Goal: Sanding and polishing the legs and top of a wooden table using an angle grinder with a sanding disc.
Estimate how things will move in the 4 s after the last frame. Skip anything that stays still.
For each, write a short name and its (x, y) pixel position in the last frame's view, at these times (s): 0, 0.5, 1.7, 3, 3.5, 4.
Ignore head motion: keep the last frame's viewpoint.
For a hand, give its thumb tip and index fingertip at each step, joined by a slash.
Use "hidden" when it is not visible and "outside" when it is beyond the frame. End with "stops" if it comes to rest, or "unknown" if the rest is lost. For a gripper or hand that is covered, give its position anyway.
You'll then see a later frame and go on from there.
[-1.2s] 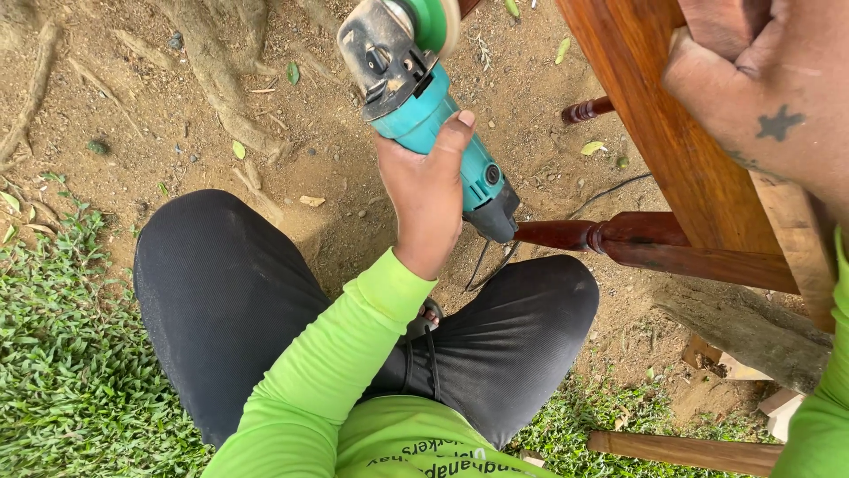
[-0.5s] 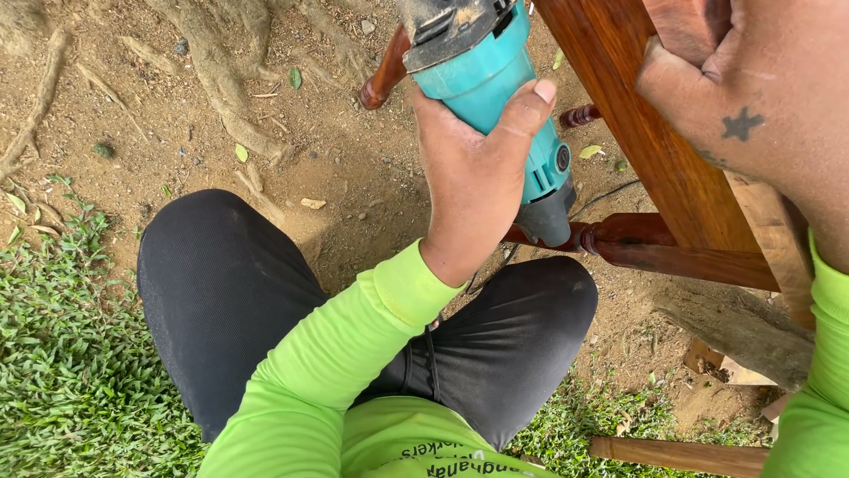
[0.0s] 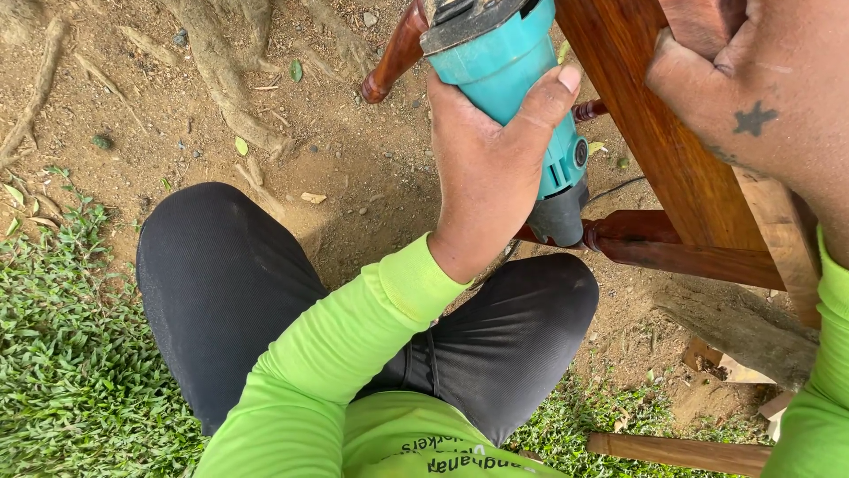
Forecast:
left hand: (567, 79)/(514, 56) (547, 85)/(495, 58) (553, 80)/(499, 53) (565, 73)/(512, 49) (534, 83)/(493, 56) (585, 85)/(523, 27)

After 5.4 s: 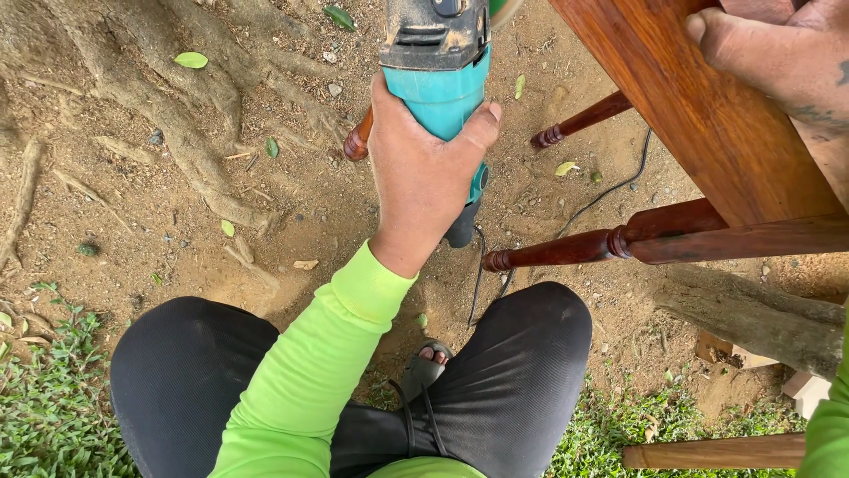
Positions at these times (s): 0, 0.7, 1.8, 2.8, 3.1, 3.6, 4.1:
left hand: (493, 108)/(429, 65) (459, 186)/(398, 163) (481, 147)/(420, 112) (484, 142)/(416, 96) (505, 130)/(437, 84) (503, 133)/(435, 82) (523, 121)/(454, 63)
right hand: (692, 33)/(697, 28) (696, 44)/(711, 35) (679, 60)/(698, 7) (668, 63)/(680, 13) (667, 65)/(680, 24) (674, 65)/(682, 30) (671, 70)/(681, 41)

